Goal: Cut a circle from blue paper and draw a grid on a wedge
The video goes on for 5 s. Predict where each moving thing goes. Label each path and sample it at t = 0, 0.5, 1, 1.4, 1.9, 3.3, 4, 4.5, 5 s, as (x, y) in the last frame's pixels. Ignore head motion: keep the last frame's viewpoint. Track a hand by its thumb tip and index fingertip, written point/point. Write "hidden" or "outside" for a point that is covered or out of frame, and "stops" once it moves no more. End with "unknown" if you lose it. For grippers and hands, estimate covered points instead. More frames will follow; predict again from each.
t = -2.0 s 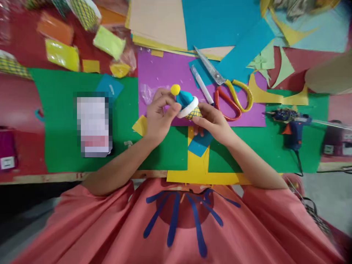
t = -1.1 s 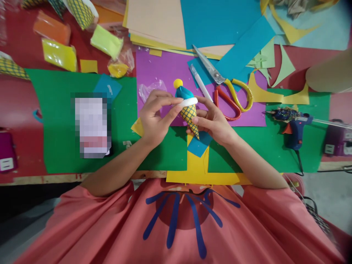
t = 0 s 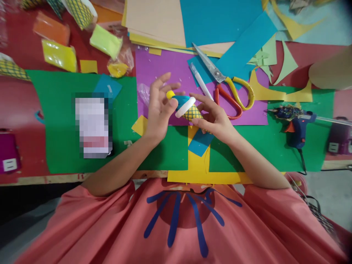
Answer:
craft ice cream cone with blue and white clay top: (187, 109) (189, 108) (184, 104) (182, 106) (181, 108) (183, 110) (181, 107) stops
left hand: (174, 97)/(170, 76) (184, 104)/(182, 88) (181, 101)/(187, 95) (172, 89)/(189, 98) (177, 95)/(186, 94) (174, 99)/(185, 88) (175, 97)/(184, 93) (177, 97)/(184, 88) (177, 95)/(185, 90)
right hand: (188, 121)/(187, 96) (190, 115)/(189, 101) (186, 126)/(191, 94) (190, 123)/(181, 102) (188, 125)/(181, 104) (190, 127)/(188, 93) (184, 137)/(179, 113) stops

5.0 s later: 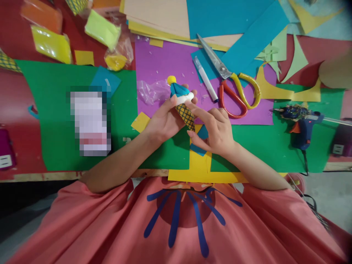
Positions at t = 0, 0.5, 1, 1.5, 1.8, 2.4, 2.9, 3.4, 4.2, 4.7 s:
craft ice cream cone with blue and white clay top: (183, 103) (183, 105) (192, 119) (195, 120) (195, 121) (187, 114) (189, 113) (186, 111) stops
left hand: (179, 92)/(188, 86) (178, 93)/(189, 90) (192, 103)/(199, 112) (197, 111)/(203, 110) (197, 113)/(202, 111) (176, 96)/(198, 102) (185, 96)/(196, 101) (180, 96)/(189, 93) (182, 94)/(190, 86) (182, 96)/(188, 94)
right hand: (186, 136)/(183, 108) (193, 133)/(186, 118) (197, 111)/(199, 97) (200, 106)/(201, 90) (195, 111)/(199, 90) (191, 122)/(194, 94) (198, 114)/(196, 99) (191, 131)/(186, 124) stops

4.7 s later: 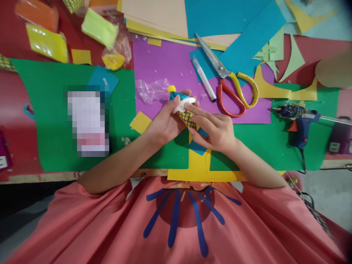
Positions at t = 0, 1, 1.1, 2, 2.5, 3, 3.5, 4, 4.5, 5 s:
craft ice cream cone with blue and white clay top: (184, 109) (186, 112) (186, 112) (187, 118) (191, 120) (185, 114) (185, 111) stops
right hand: (190, 128)/(185, 121) (193, 128)/(189, 121) (192, 128)/(188, 120) (188, 127)/(185, 105) (198, 120)/(191, 108) (193, 132)/(189, 126) (191, 130)/(187, 124) (189, 128)/(189, 123) (190, 128)/(190, 126) (190, 129)/(191, 128)

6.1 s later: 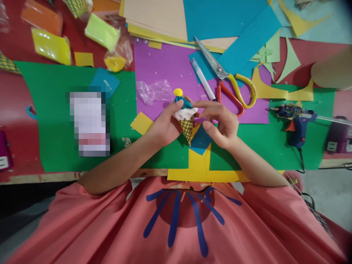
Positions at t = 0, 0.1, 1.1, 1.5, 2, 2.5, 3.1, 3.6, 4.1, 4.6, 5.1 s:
right hand: (202, 123)/(195, 119) (203, 124)/(196, 119) (196, 128)/(188, 121) (195, 128)/(184, 120) (193, 127)/(186, 119) (191, 127)/(186, 119) (192, 128)/(186, 120) (192, 129)/(188, 123) (190, 131)/(185, 126) (195, 127)/(187, 119) (191, 130)/(185, 121)

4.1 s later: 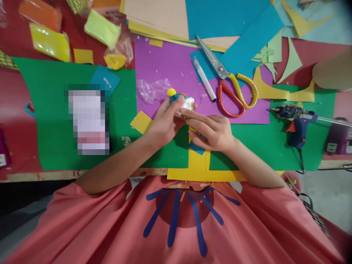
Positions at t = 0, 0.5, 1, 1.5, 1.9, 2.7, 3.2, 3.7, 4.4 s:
left hand: (184, 95)/(184, 96) (182, 95)/(185, 98) (183, 99)/(183, 98) (184, 98)/(184, 98) (182, 96)/(183, 98) (176, 93)/(182, 94) (182, 91)/(186, 91) (183, 95)/(186, 96) (184, 94)/(184, 95)
right hand: (190, 131)/(185, 126) (196, 127)/(187, 118) (192, 130)/(185, 121) (192, 129)/(185, 121) (191, 130)/(186, 123) (196, 127)/(193, 121) (185, 126)/(198, 122) (190, 131)/(188, 126) (188, 131)/(184, 124)

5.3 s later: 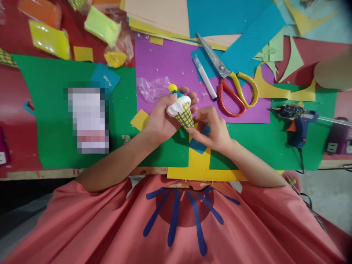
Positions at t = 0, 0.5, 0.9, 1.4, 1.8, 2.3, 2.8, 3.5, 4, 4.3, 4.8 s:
left hand: (178, 91)/(184, 87) (186, 95)/(189, 89) (187, 94)/(189, 97) (184, 91)/(187, 96) (182, 92)/(185, 95) (176, 87)/(188, 92) (180, 89)/(186, 91) (187, 90)/(190, 99) (187, 89)/(188, 101) (186, 88)/(188, 99) (183, 89)/(186, 98)
right hand: (187, 130)/(191, 118) (185, 130)/(195, 125) (189, 134)/(190, 128) (187, 130)/(186, 123) (187, 130)/(186, 124) (188, 127)/(192, 112) (186, 126)/(196, 118) (191, 134)/(190, 129) (189, 133)/(186, 125) stops

